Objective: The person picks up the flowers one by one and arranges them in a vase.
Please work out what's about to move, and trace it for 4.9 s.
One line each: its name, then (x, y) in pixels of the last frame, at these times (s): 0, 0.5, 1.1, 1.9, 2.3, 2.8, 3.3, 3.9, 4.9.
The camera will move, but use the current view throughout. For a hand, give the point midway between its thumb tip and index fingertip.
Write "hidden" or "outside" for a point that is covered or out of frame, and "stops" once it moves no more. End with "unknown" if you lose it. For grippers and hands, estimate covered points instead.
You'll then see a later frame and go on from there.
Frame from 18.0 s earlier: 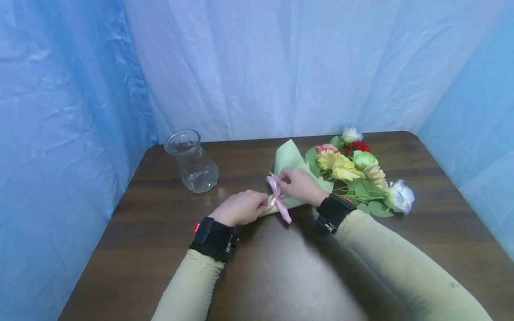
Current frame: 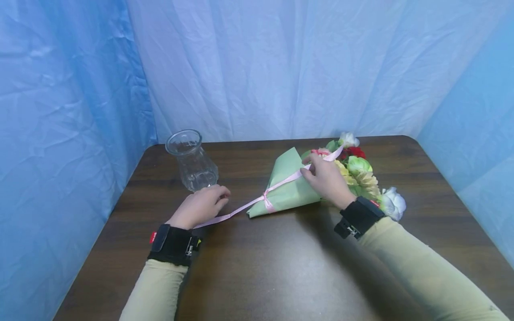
left hand: (227, 199) (251, 190) (261, 195) (265, 198) (256, 194) (249, 197) (250, 199) (252, 196) (244, 184)
right hand: (300, 167) (280, 185) (268, 205) (270, 207) (273, 205) (274, 207) (276, 208) (275, 205) (280, 196)

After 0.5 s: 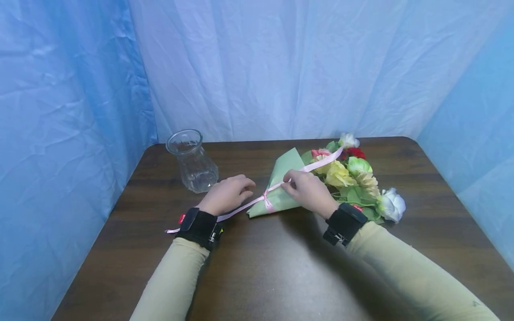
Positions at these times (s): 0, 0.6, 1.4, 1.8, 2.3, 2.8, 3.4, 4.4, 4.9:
pink satin ribbon: (266, 195) (267, 198) (269, 199) (268, 197) (268, 200) (268, 201) (269, 200) (270, 190) (274, 189)
left hand: (251, 190) (261, 195) (265, 198) (256, 194) (249, 197) (250, 199) (252, 196) (244, 183) (238, 181)
right hand: (280, 185) (268, 205) (270, 207) (273, 205) (274, 207) (276, 208) (275, 205) (280, 196) (285, 193)

